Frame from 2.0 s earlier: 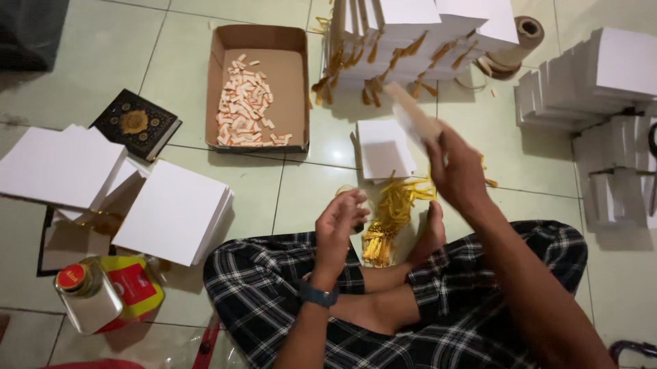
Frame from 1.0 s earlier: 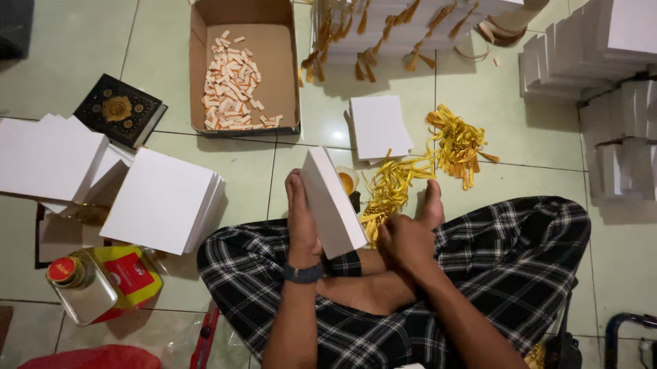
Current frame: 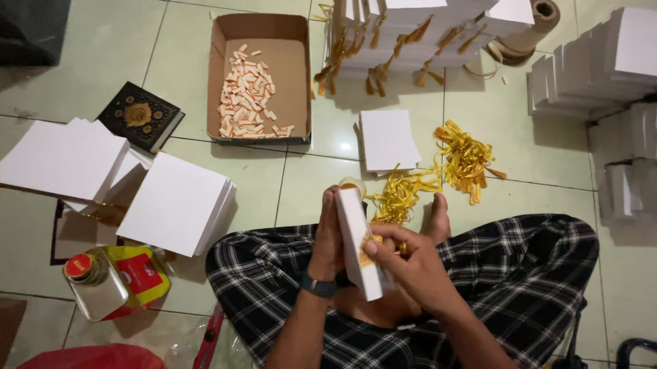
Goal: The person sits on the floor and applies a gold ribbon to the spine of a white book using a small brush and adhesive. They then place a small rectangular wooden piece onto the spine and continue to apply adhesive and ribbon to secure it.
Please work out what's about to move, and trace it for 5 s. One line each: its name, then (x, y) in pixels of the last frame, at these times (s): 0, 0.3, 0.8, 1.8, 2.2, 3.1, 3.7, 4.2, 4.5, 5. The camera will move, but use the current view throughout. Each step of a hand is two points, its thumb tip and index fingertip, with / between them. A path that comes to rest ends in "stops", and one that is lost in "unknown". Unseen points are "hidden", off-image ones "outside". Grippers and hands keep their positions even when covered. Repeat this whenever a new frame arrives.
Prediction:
white book: (359, 243) (342, 243) (364, 251) (367, 249) (349, 242) (349, 220) (363, 214) (354, 211) (360, 213) (372, 217)
gold ribbon with tassel: (374, 249) (386, 244) (405, 257) (399, 228) (403, 221) (406, 303) (366, 279) (375, 256) (412, 234) (469, 201)
left hand: (331, 203)/(348, 204) (331, 202)/(349, 205) (332, 204)/(350, 209) (324, 203)/(348, 208) (318, 194)/(344, 200) (320, 178)/(350, 185) (327, 190)/(345, 204) (320, 186)/(342, 197) (327, 187)/(349, 203) (326, 187)/(361, 195)
right hand: (370, 251)/(363, 237) (390, 240)/(383, 248) (381, 258)/(373, 258) (394, 241)/(386, 250) (398, 238)/(383, 235) (440, 314)/(406, 299) (377, 284)/(363, 288) (377, 253)/(378, 248) (371, 245)/(365, 236) (534, 213)/(518, 177)

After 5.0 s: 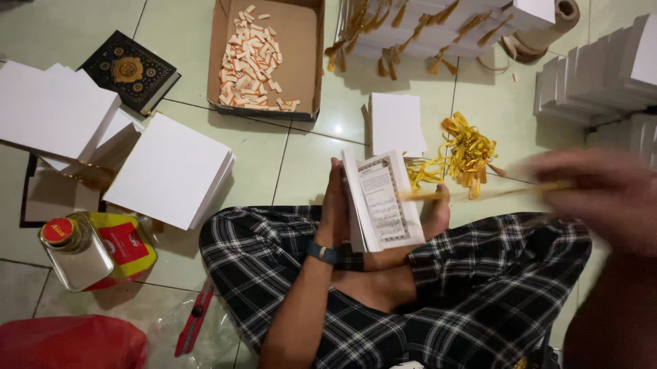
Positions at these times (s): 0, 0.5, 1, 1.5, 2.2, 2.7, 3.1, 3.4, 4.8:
white book: (381, 201) (368, 198) (366, 204) (379, 222) (390, 229) (371, 204) (377, 204) (374, 203) (409, 272)
gold ribbon with tassel: (483, 193) (467, 236) (438, 200) (403, 158) (372, 157) (351, 154) (347, 154) (342, 153) (389, 184)
left hand: (336, 166)/(370, 177) (333, 168)/(365, 177) (339, 169)/(363, 182) (345, 159)/(370, 177) (359, 182)/(382, 192) (351, 176)/(350, 161) (348, 175)/(350, 161) (345, 176)/(360, 181) (424, 233)/(414, 200)
right hand: (547, 209)/(537, 172) (483, 269)/(480, 267) (392, 262)/(409, 258) (380, 212)/(380, 208) (369, 155)/(366, 136) (389, 244)/(371, 235) (362, 275)/(357, 269) (360, 275)/(356, 274) (398, 193)/(396, 206)

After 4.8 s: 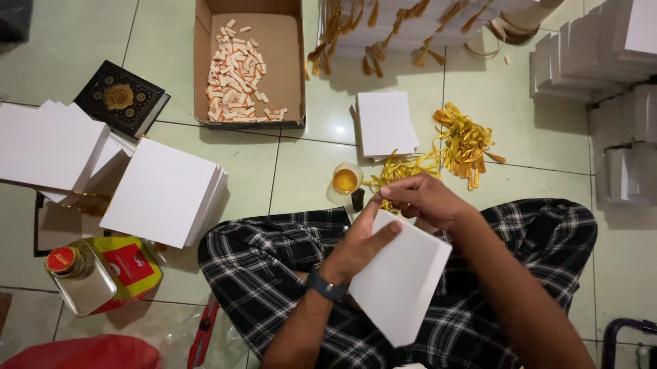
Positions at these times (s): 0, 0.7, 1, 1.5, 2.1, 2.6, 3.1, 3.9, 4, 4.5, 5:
white book: (398, 275) (396, 273) (426, 210) (327, 205) (295, 189) (314, 182) (328, 182) (298, 182) (290, 183) (295, 180) (299, 176)
gold ribbon with tassel: (374, 187) (369, 183) (365, 215) (358, 257) (324, 239) (334, 216) (347, 206) (316, 231) (309, 235) (318, 232) (318, 222)
flat black glue brush: (357, 199) (357, 199) (357, 199) (357, 199) (360, 199) (361, 207) (362, 202) (365, 192) (361, 191) (340, 186) (342, 183)
left hand: (408, 235)/(400, 200) (399, 228)/(371, 194) (304, 198)/(322, 218) (299, 203)/(316, 192) (267, 188)/(292, 182) (293, 176)/(312, 176) (308, 174)/(323, 176) (282, 176)/(303, 182) (277, 176)/(290, 187) (277, 175)/(297, 176) (283, 176)/(305, 172)
right hand: (384, 194)/(384, 207) (405, 264)/(411, 272) (451, 238)/(444, 230) (342, 266)/(361, 240) (353, 217)/(361, 208) (354, 224)/(366, 212) (354, 225)/(367, 214) (379, 207)/(373, 186) (372, 209)/(372, 191) (349, 199)/(346, 179) (352, 199)/(351, 189)

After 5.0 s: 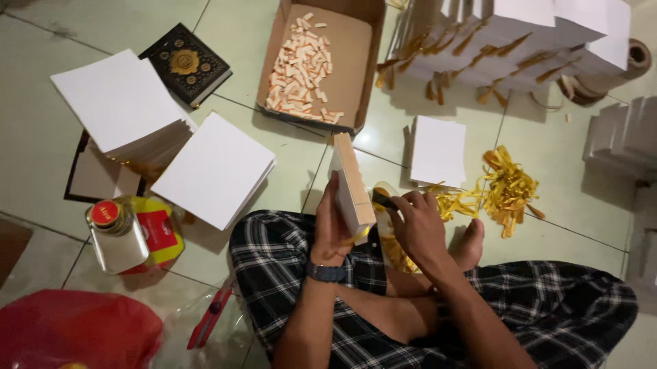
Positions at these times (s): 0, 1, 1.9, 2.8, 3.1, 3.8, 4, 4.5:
white book: (351, 186) (369, 187) (367, 189) (356, 190) (371, 199) (391, 214) stops
gold ribbon with tassel: (360, 236) (377, 216) (374, 225) (361, 241) (364, 255) (373, 271) stops
flat black glue brush: (386, 201) hidden (406, 202) (483, 172) (468, 185) (433, 232) (436, 234) (435, 238)
left hand: (337, 182)/(357, 182) (355, 175)/(366, 182) (352, 179)/(370, 178) (341, 184)/(359, 187) (360, 187)/(380, 192) (385, 196)/(395, 204) (383, 198)/(396, 199) (384, 199)/(397, 198)
right hand: (391, 219)/(393, 209) (397, 219)/(398, 214) (425, 208)/(422, 202) (523, 168)/(495, 173) (512, 180)/(482, 180) (473, 226)/(455, 219) (471, 232)/(452, 222) (449, 245)/(456, 214)

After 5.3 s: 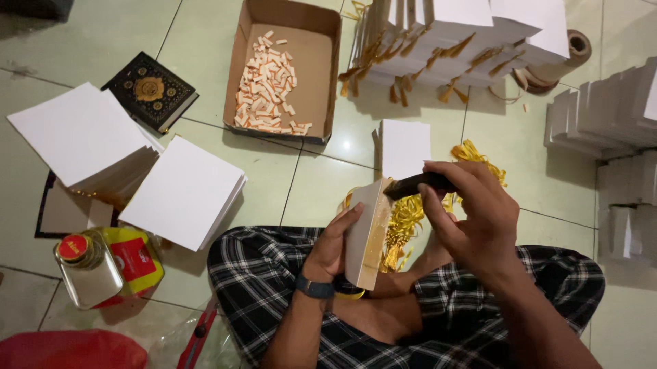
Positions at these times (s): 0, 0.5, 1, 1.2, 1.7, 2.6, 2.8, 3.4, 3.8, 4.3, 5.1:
white book: (368, 233) (372, 240) (372, 246) (371, 247) (373, 244) (371, 244) (369, 244) (372, 260) (376, 264) (372, 263) (377, 267)
gold ribbon with tassel: (351, 295) (356, 303) (348, 306) (344, 307) (364, 309) (346, 305) (344, 305) (338, 322) (342, 326) stops
flat black glue brush: (419, 184) (428, 177) (438, 188) (408, 243) (419, 224) (441, 188) (402, 277) (433, 217) (450, 206) (448, 223) (454, 199)
left hand: (362, 213)/(376, 207) (366, 218)/(377, 217) (367, 223)/(379, 216) (364, 221)/(379, 213) (366, 221)/(374, 205) (368, 221)/(377, 215) (364, 220)/(378, 215) (370, 233)/(383, 224) (373, 236)/(386, 225) (369, 233)/(383, 222) (373, 237)/(385, 223)
right hand: (424, 193)/(430, 171) (437, 186)/(440, 166) (445, 194)/(453, 169) (418, 254)/(416, 230) (423, 242)/(420, 223) (449, 196)/(459, 178) (413, 295)/(410, 275) (440, 232)/(439, 214) (452, 220)/(457, 198) (462, 224)/(477, 205) (475, 182)/(479, 201)

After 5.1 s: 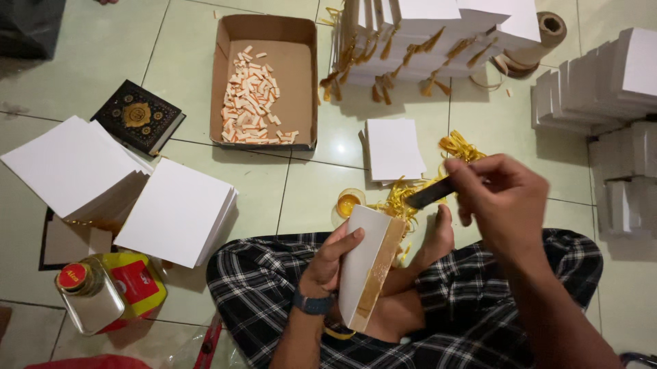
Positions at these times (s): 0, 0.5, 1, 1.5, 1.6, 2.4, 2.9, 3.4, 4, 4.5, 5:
white book: (371, 266) (364, 257) (363, 245) (362, 240) (361, 237) (356, 230) (355, 229) (358, 233) (357, 233) (357, 233) (362, 242)
gold ribbon with tassel: (340, 333) (337, 323) (341, 310) (343, 305) (343, 299) (338, 293) (338, 292) (339, 296) (338, 295) (338, 296) (344, 304)
flat black glue brush: (433, 192) (427, 218) (376, 276) (387, 250) (372, 284) (399, 248) (386, 282) (384, 265) (386, 291) (392, 242) (407, 209)
left hand: (363, 237)/(376, 222) (355, 229)/(370, 220) (354, 223)/(366, 215) (352, 219)/(367, 215) (352, 218)/(367, 213) (346, 214)/(367, 216) (344, 213)/(362, 216) (352, 216)/(363, 214) (347, 216)/(365, 212) (348, 216)/(365, 214) (353, 220)/(367, 214)
right hand: (451, 174)/(457, 192) (445, 220)/(453, 199) (396, 292)/(388, 268) (398, 261)/(397, 241) (400, 314)/(390, 279) (407, 261)/(409, 243) (403, 286)/(402, 264) (396, 242)/(391, 247) (406, 310)/(403, 284) (407, 257)/(405, 237) (417, 218)/(420, 200)

